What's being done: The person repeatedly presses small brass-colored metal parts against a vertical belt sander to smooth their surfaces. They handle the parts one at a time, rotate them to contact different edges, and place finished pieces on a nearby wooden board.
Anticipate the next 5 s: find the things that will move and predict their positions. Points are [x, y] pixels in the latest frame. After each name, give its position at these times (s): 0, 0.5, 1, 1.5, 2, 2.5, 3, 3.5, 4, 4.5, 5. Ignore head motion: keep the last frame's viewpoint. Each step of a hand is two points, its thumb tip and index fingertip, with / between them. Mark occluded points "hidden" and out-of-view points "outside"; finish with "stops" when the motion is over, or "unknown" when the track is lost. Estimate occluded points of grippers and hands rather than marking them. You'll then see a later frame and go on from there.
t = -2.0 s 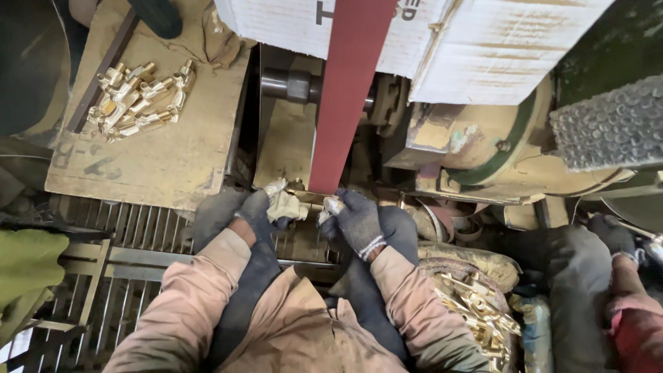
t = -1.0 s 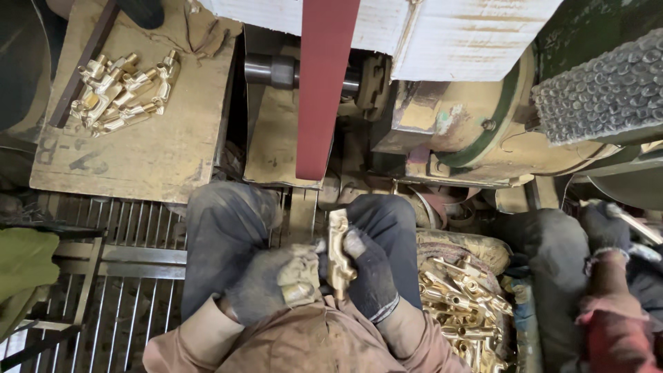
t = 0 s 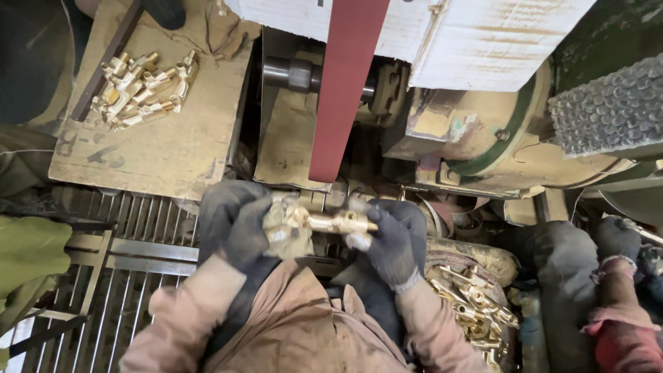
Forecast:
brass tap fitting: [329, 221] [325, 188] [324, 187] [324, 189] [325, 190] [321, 188] [323, 191] [332, 211] [343, 239] [339, 194] [332, 196]
dirty beige rag: [288, 228] [294, 203] [297, 207] [294, 206] [294, 206] [295, 205] [299, 209] [298, 227] [298, 249] [307, 211] [298, 213]
left hand: [293, 234]/[295, 204] [299, 190]/[301, 175] [299, 189]/[304, 181] [299, 193]/[301, 181] [298, 192]/[303, 179] [299, 190]/[300, 183] [301, 193]/[305, 182] [305, 214]/[310, 205] [311, 242]/[316, 227] [316, 193]/[321, 186] [304, 203]/[307, 189]
right hand: [352, 237]/[355, 212] [346, 190]/[346, 177] [348, 176]/[344, 179] [348, 186]/[346, 182] [345, 193]/[345, 182] [344, 183]/[341, 184] [351, 182]/[346, 183] [361, 217]/[355, 213] [364, 258]/[362, 225] [360, 202]/[358, 188] [353, 206]/[353, 187]

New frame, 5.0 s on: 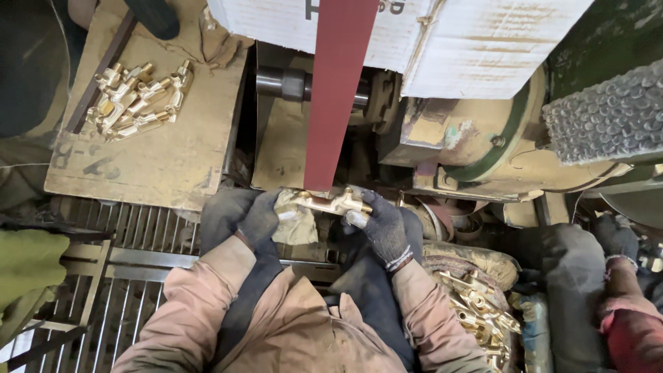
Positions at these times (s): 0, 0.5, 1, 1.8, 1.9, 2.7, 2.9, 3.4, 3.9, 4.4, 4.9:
brass tap fitting: [329, 203] [326, 194] [319, 194] [341, 248] [352, 250] [417, 284] [442, 287] outside [486, 358] hidden hidden
dirty beige rag: [295, 221] [294, 216] [293, 215] [298, 245] [294, 243] [280, 239] [277, 240] [273, 239] [268, 234] [160, 225] [185, 235]
left hand: [301, 210]/[304, 196] [298, 202]/[302, 194] [296, 194]/[302, 192] [303, 248]/[310, 222] [301, 246]/[306, 222] [281, 242]/[294, 219] [278, 245]/[292, 219] [270, 240]/[286, 218] [269, 233]/[275, 207] [170, 231]/[150, 201] [200, 238]/[196, 216]
right hand: [350, 213]/[350, 194] [344, 197]/[342, 186] [341, 187]/[337, 193] [337, 289]/[340, 248] [344, 288]/[353, 249] [404, 296]/[432, 264] [437, 315]/[456, 292] outside outside/[486, 371] [439, 292]/[441, 277] [384, 253]/[382, 238]

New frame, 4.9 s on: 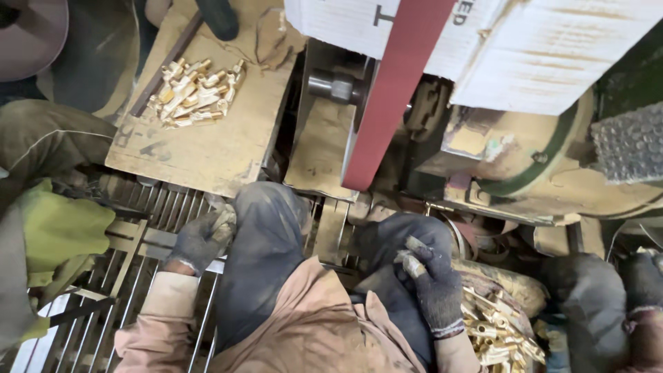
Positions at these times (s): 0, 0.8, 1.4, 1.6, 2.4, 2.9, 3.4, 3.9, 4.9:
brass tap fitting: [195, 118] [195, 118] [200, 129] [201, 150] [201, 165] [292, 262] [363, 265] [359, 224] [354, 195]
dirty beige rag: [221, 221] [192, 134] [203, 127] [203, 151] [192, 158] [266, 253] [305, 246] [322, 225] [333, 218]
left hand: [233, 225]/[232, 204] [203, 129]/[196, 126] [208, 119]/[200, 120] [213, 148]/[203, 141] [203, 147]/[189, 133] [278, 269]/[283, 236] [297, 229]/[314, 225] [333, 246]/[329, 210] [346, 214]/[350, 202]
right hand: [409, 261]/[409, 246] [413, 259]/[414, 241] [412, 259]/[413, 244] [411, 259]/[413, 243] [411, 257]/[411, 239] [362, 253]/[351, 237] [398, 257]/[392, 233] [377, 234]/[381, 213] [370, 191]/[377, 164]

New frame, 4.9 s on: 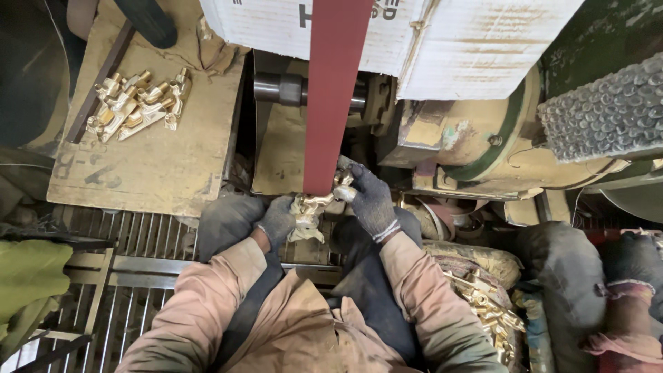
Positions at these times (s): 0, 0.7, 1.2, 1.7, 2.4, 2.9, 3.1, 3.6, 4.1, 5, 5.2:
brass tap fitting: [323, 195] [321, 200] [319, 201] [326, 242] [332, 235] [321, 202] [316, 202] [319, 223] [322, 199] [315, 207] [319, 221]
dirty beige rag: [306, 221] [309, 229] [305, 226] [284, 242] [291, 242] [289, 218] [285, 223] [283, 245] [302, 226] [293, 234] [279, 241]
left hand: [318, 215]/[321, 202] [321, 220]/[329, 210] [313, 207]/[322, 207] [293, 245]/[302, 224] [302, 247]/[307, 221] [303, 219]/[304, 193] [299, 217]/[303, 197] [293, 237]/[301, 219] [316, 222]/[316, 203] [305, 219]/[311, 208] [286, 245]/[296, 214]
right hand: [338, 190]/[342, 161] [331, 168]/[330, 171] [332, 172]/[328, 183] [350, 255]/[356, 226] [353, 245]/[360, 210] [340, 198]/[346, 179] [341, 189]/[341, 177] [345, 210]/[343, 194] [338, 180]/[338, 159] [340, 177]/[338, 180] [364, 212]/[358, 201]

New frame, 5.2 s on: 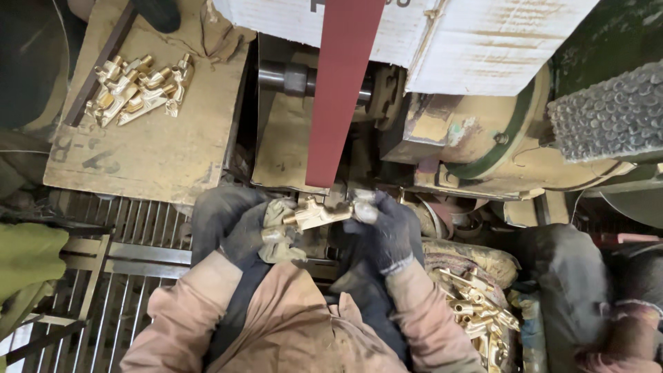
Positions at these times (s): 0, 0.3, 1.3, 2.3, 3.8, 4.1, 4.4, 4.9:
brass tap fitting: [319, 214] [310, 232] [305, 185] [305, 185] [302, 212] [306, 187] stops
dirty beige rag: [279, 233] [278, 244] [280, 203] [281, 205] [273, 227] [280, 208] [280, 207] [285, 209]
left hand: [285, 237]/[296, 206] [281, 244]/[291, 208] [285, 181]/[290, 171] [287, 177]/[293, 178] [271, 219]/[280, 197] [279, 179]/[296, 188] [285, 181]/[291, 178] [279, 177]/[296, 183]
right hand: [365, 207]/[360, 195] [352, 241]/[349, 216] [336, 184]/[330, 186] [332, 189]/[329, 190] [342, 229]/[340, 201] [335, 192]/[330, 189] stops

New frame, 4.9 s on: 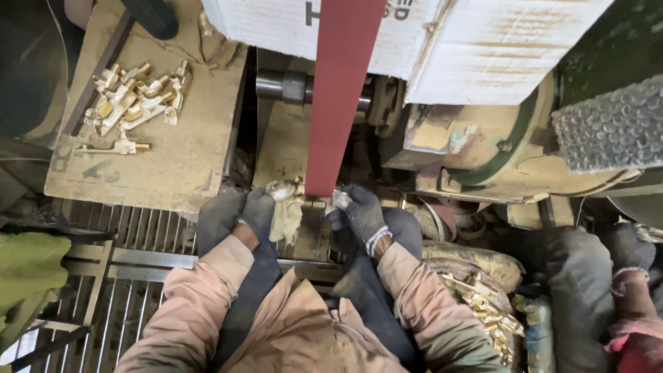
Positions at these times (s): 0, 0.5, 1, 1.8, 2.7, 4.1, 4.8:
brass tap fitting: [309, 193] [329, 255] [331, 280] [327, 223] [322, 193] [319, 195] [328, 211]
dirty beige rag: [286, 216] [302, 274] [286, 266] [283, 233] [294, 213] [296, 217] [293, 230]
left hand: [280, 183]/[296, 188] [316, 286]/[318, 264] [292, 265]/[293, 239] [285, 233]/[289, 208] [298, 193]/[301, 183] [300, 198]/[301, 185] [301, 212]/[305, 207]
right hand: [335, 193]/[329, 193] [354, 250]/[337, 237] [339, 269]/[327, 264] [340, 240]/[345, 208] [340, 193]/[338, 189] [345, 190]/[340, 187] [351, 213]/[347, 210]

